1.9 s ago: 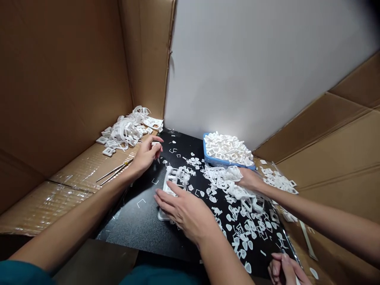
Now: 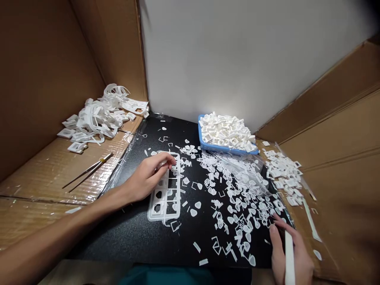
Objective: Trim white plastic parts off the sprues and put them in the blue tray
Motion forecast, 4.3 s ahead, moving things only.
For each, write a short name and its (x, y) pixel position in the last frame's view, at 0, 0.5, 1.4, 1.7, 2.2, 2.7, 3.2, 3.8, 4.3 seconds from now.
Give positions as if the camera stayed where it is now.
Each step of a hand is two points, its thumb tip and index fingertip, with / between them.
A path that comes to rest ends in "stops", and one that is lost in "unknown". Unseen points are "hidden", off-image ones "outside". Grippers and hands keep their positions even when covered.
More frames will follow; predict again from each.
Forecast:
white-handled craft knife: (289, 255) (266, 224) (271, 216) (226, 224) (219, 231) (225, 230) (218, 231) (217, 231) (217, 227)
small square white plastic part: (163, 164) (164, 165) (177, 179) (180, 179) (188, 187) (190, 187) (188, 184) stops
left hand: (170, 164)/(175, 167) (174, 167)/(177, 165) (181, 181)/(182, 175) (183, 187)/(194, 177) (191, 196)/(202, 187) (190, 192)/(192, 208) (192, 190)/(189, 206) (192, 189)/(192, 205) (191, 189)/(195, 202)
right hand: (271, 224)/(274, 221) (254, 201)/(253, 199) (272, 203)/(283, 203) (213, 202)/(214, 209) (197, 205)/(190, 207) (197, 201)/(195, 209) (195, 199)/(189, 207) stops

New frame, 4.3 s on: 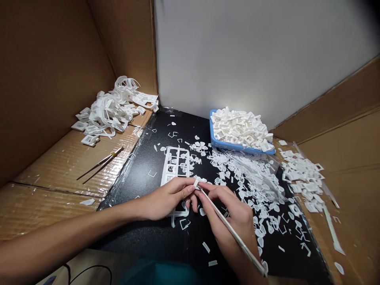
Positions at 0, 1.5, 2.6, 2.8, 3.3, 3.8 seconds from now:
white-handled craft knife: (232, 231) (215, 240) (227, 237) (230, 235) (230, 235) (209, 240)
left hand: (203, 187)/(206, 202) (201, 183)/(209, 185) (196, 178)/(206, 176) stops
right hand: (205, 196)/(201, 203) (200, 201)/(193, 204) (200, 196)/(195, 200) (201, 195)/(197, 202) (202, 196)/(196, 201) (198, 198)/(190, 200)

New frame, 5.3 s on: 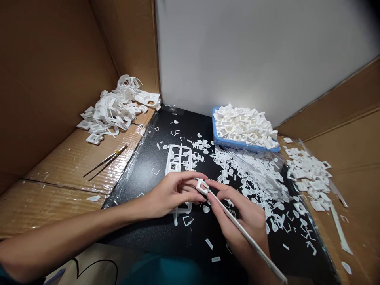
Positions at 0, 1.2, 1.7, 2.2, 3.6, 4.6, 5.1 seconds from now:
white-handled craft knife: (243, 233) (224, 241) (235, 226) (242, 215) (226, 232) (212, 222) (221, 213)
small square white plastic part: (202, 187) (196, 188) (199, 184) (198, 178) (197, 181) (197, 182) (197, 185)
left hand: (206, 197)/(209, 182) (201, 191)/(203, 193) (205, 192)/(206, 183) (203, 186)/(204, 172) (202, 191)/(200, 180) (204, 188)/(202, 186) (200, 186)/(208, 198)
right hand: (212, 197)/(212, 206) (208, 196)/(193, 194) (210, 194)/(206, 202) (209, 186)/(211, 197) (204, 194)/(195, 196) (206, 187)/(201, 190) (213, 179)/(208, 187)

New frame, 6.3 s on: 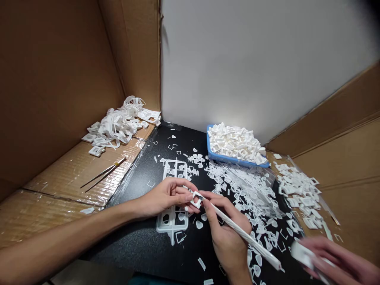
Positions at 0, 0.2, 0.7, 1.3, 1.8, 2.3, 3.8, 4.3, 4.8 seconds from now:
white-handled craft knife: (240, 232) (235, 239) (205, 251) (204, 258) (231, 244) hidden (270, 249) (265, 252) (253, 248)
small square white plastic part: (197, 199) (196, 198) (187, 182) (182, 177) (181, 170) (209, 131) hidden hidden hidden
small square white plastic part: hidden hidden (212, 190) (212, 190) (212, 190) (212, 190) (213, 196) (215, 204) (212, 200)
small square white plastic part: hidden hidden (214, 197) (214, 197) (214, 197) (214, 197) hidden (217, 213) (212, 210)
left hand: (197, 197)/(199, 195) (196, 197)/(198, 193) (193, 186)/(186, 179) (190, 182)/(180, 176) (186, 170)/(184, 168) (210, 136)/(210, 132) (214, 201)/(214, 202) (216, 203)/(212, 205) (215, 205)/(216, 196)
right hand: (214, 203)/(211, 202) (229, 199)/(224, 204) (239, 155)/(235, 158) (256, 169)/(251, 167) (292, 220)/(287, 211) unknown

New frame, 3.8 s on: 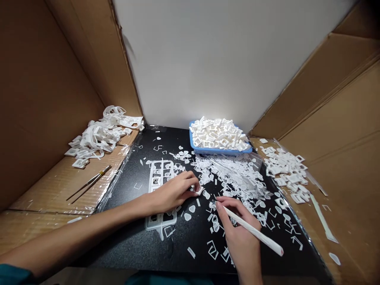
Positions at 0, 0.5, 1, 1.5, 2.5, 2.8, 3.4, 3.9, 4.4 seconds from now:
white-handled craft knife: (249, 228) (240, 231) (230, 230) (235, 224) (213, 242) (248, 226) (243, 225) (228, 225) (239, 230)
small square white plastic part: (197, 188) (194, 195) (192, 192) (193, 196) (193, 198) (193, 200) (193, 193) stops
small square white plastic part: hidden (196, 203) (193, 201) (193, 203) (192, 206) (191, 208) (190, 204) (176, 228) (176, 228)
left hand: (198, 193)/(198, 194) (194, 193)/(192, 196) (194, 196)/(198, 188) (193, 199)/(200, 193) (195, 200)/(202, 194) (194, 199)/(200, 198) (192, 195)/(198, 192) (190, 188)/(192, 212) (191, 190)/(193, 198)
right hand: (219, 203)/(219, 210) (206, 207)/(206, 211) (201, 203)/(201, 209) (202, 201)/(203, 208) (200, 206)/(195, 206) (221, 192)/(220, 190) (208, 201)/(208, 205) (200, 199)/(199, 202) (205, 199)/(204, 204)

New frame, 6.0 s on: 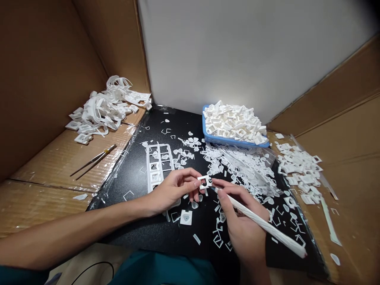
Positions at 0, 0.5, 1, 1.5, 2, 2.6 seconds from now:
white-handled craft knife: (260, 222) (253, 230) (217, 238) (234, 246) (254, 255) (269, 250)
small square white plastic part: (186, 217) (186, 217) (187, 219) (203, 220) (222, 222) (232, 200)
left hand: (206, 182)/(206, 184) (203, 181)/(202, 182) (203, 178)/(203, 185) (236, 105)/(231, 109) (237, 94)/(239, 99) (229, 205)/(233, 196)
right hand: (220, 191)/(219, 196) (215, 196)/(213, 198) (190, 227)/(192, 234) unknown

